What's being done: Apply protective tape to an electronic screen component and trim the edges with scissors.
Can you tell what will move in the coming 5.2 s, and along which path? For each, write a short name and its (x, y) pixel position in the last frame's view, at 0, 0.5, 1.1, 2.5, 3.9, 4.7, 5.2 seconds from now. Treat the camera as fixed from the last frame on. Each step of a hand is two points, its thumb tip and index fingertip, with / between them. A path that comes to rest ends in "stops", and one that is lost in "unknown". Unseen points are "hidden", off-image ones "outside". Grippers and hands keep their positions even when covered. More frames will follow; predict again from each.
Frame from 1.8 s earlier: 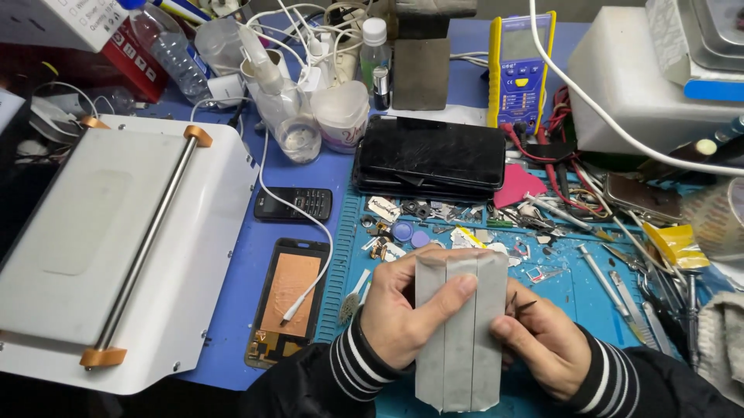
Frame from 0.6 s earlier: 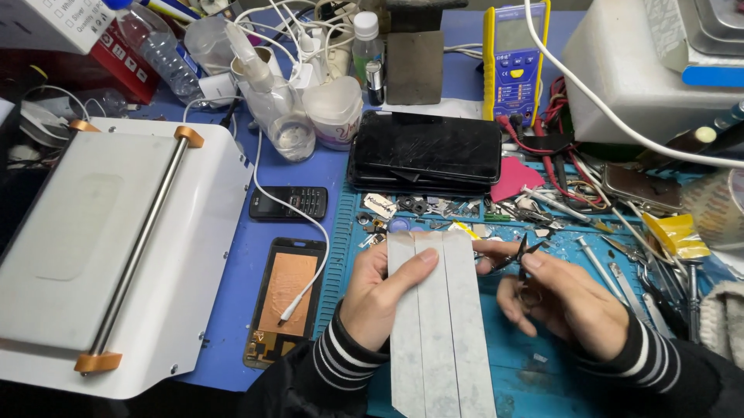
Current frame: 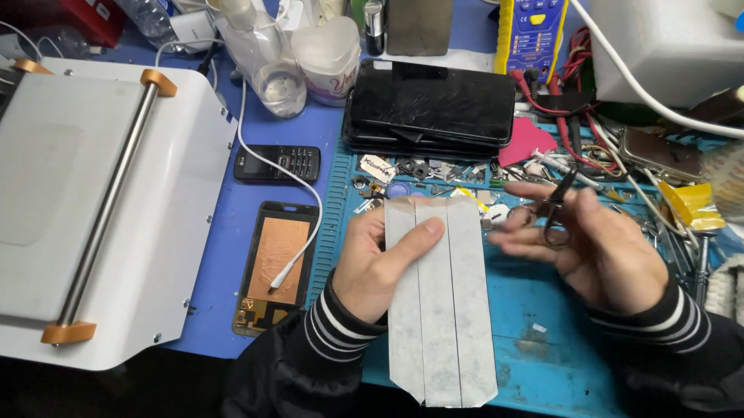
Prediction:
phone screen covered in grey-white tape: (439, 302) (443, 302) (457, 295) (454, 302) (456, 319) (448, 309) (443, 303)
small metal scissors: (553, 207) (544, 221) (525, 264) (516, 271) (537, 265) (547, 262) (564, 247)
left hand: (432, 228)/(446, 215) (445, 242)/(461, 222) (465, 255)/(482, 236) (467, 265)/(480, 242) (466, 269)/(490, 237) (465, 283)/(477, 253) (455, 262)/(460, 249)
right hand: (580, 196)/(520, 191) (550, 241)/(537, 198) (516, 295)/(519, 256) (515, 294)/(517, 253) (498, 293)/(520, 277) (501, 286)/(529, 273) (521, 278)/(538, 230)

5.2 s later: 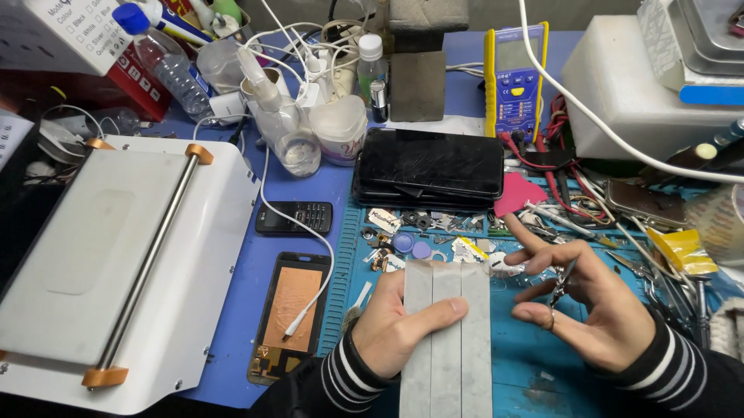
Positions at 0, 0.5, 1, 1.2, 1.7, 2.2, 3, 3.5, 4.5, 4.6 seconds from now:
phone screen covered in grey-white tape: (448, 346) (445, 347) (444, 349) (443, 350) (448, 344) (455, 355) (455, 355) (457, 361) stops
small metal scissors: (558, 290) (559, 285) (563, 268) (556, 268) (530, 313) (530, 318) (529, 324) (523, 324) stops
left hand: (455, 306)/(461, 294) (454, 305)/(462, 287) (453, 306)/(459, 288) (453, 307)/(459, 290) (461, 308)/(464, 287) (472, 324)/(478, 304) (471, 325)/(476, 305) (475, 331)/(484, 311) stops
right hand: (522, 321)/(531, 275) (541, 307)/(565, 285) (552, 298)/(527, 262) (543, 292)/(534, 236) (538, 339)/(520, 300) (543, 351)/(518, 309) (544, 359)/(522, 322) (536, 357)/(515, 314) stops

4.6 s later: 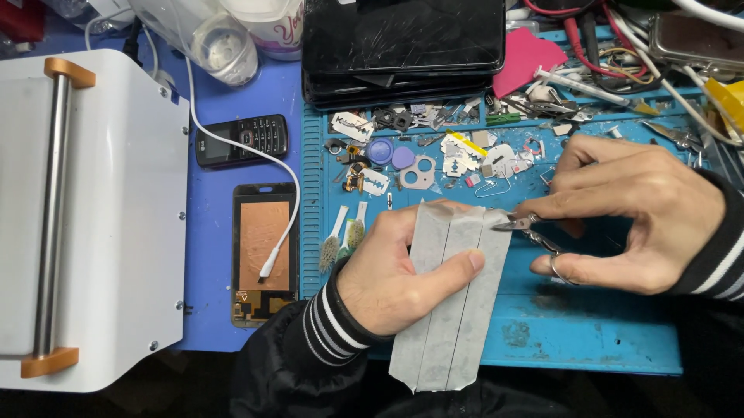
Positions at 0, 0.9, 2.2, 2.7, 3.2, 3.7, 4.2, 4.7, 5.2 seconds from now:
phone screen covered in grey-white tape: (450, 297) (450, 301) (454, 309) (458, 315) stops
small metal scissors: (532, 232) (534, 238) (544, 253) (546, 264) (551, 262) (546, 263) (541, 265) (542, 271) (537, 267)
left hand: (473, 262)/(482, 231) (473, 267)/(482, 239) (478, 283)/(485, 262) (485, 294)/(489, 274) (485, 293)/(484, 278) (485, 295)/(489, 278) (488, 301)/(495, 281) (485, 301)/(494, 279) (484, 294)/(491, 276)
right hand: (548, 270)/(522, 221) (553, 275)/(527, 226) (572, 296)/(532, 258) (577, 303)/(537, 269) (577, 293)/(535, 267) (569, 303)/(529, 270) (564, 305)/(525, 271) (568, 309)/(527, 273) (560, 303)/(523, 264)

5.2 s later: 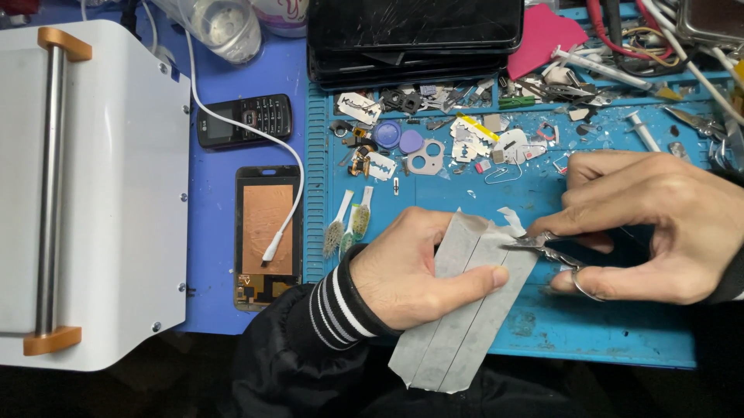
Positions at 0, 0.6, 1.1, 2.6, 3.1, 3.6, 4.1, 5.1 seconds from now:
small metal scissors: (549, 250) (550, 243) (545, 253) (537, 255) (541, 247) (526, 245) (520, 248) (526, 241)
left hand: (493, 279)/(501, 260) (490, 278)/(496, 262) (499, 286)/(502, 259) (499, 296)/(500, 284) (498, 294)/(501, 278) (490, 282)/(495, 259) (495, 285)/(493, 279) (494, 283)/(497, 268)
right hand: (572, 287)/(534, 247) (577, 274)/(538, 244) (569, 290)/(533, 255) (564, 288)/(531, 258) (570, 271)/(528, 242) (549, 284)/(527, 231) (539, 282)/(518, 242) (546, 269)/(520, 239)

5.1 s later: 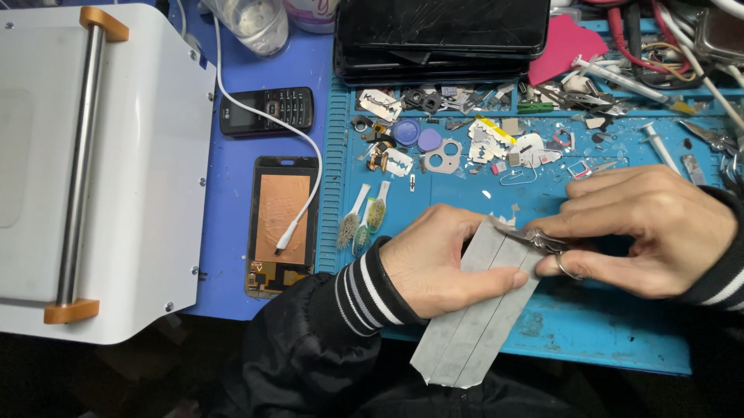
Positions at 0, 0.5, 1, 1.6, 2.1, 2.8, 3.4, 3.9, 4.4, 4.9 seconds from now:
phone screen covered in grey-white tape: (478, 304) (477, 302) (480, 311) (479, 313) (481, 317) (481, 317) (487, 311) (478, 254) (477, 234) (513, 281)
small metal scissors: (541, 242) (544, 238) (539, 243) (538, 244) (536, 242) (536, 244) (585, 204) (585, 203) (678, 256) (575, 291)
left hand: (512, 277)/(514, 264) (512, 275)/(516, 261) (516, 286)/(527, 264) (514, 291)/(521, 272) (516, 292)/(520, 277) (517, 295)/(532, 274) (515, 288)/(528, 263) (490, 215)/(494, 174) (447, 239)/(431, 176) (490, 319)/(479, 240)
right hand: (560, 269)/(535, 240) (560, 270)/(536, 237) (552, 280)/(525, 243) (550, 278)/(532, 242) (549, 279)/(539, 250) (545, 282)/(530, 247) (574, 242)/(557, 191) (576, 238)/(580, 189) (654, 276)/(641, 224) (577, 316)/(548, 281)

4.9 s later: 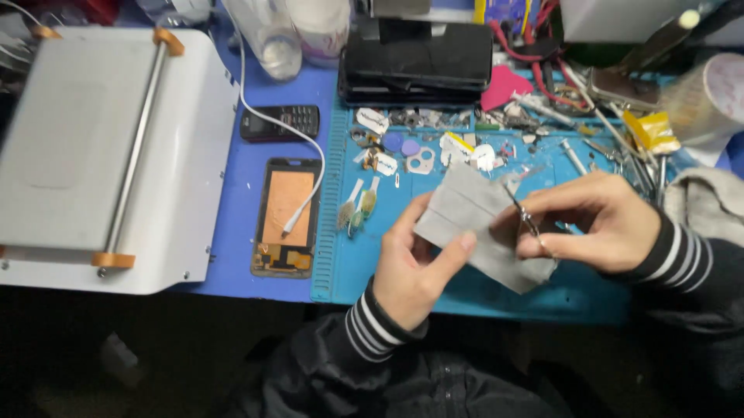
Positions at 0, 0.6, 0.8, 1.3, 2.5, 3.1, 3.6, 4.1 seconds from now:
phone screen covered in grey-white tape: (482, 226) (500, 246) (516, 234) stops
small metal scissors: (525, 217) (508, 244) (498, 249) (600, 210) (612, 205) stops
left hand: (467, 246)/(455, 193) (448, 260)/(446, 213) (508, 261)/(506, 208) (453, 236)/(465, 212) (464, 269)/(477, 251) (446, 265)/(461, 248) (448, 247)/(459, 217) (346, 132)/(357, 109)
right hand: (533, 254)/(509, 229) (518, 266)/(504, 239) (512, 258)/(502, 232) (621, 235)/(620, 187) (675, 392)/(665, 403) (716, 373)/(731, 394) unknown

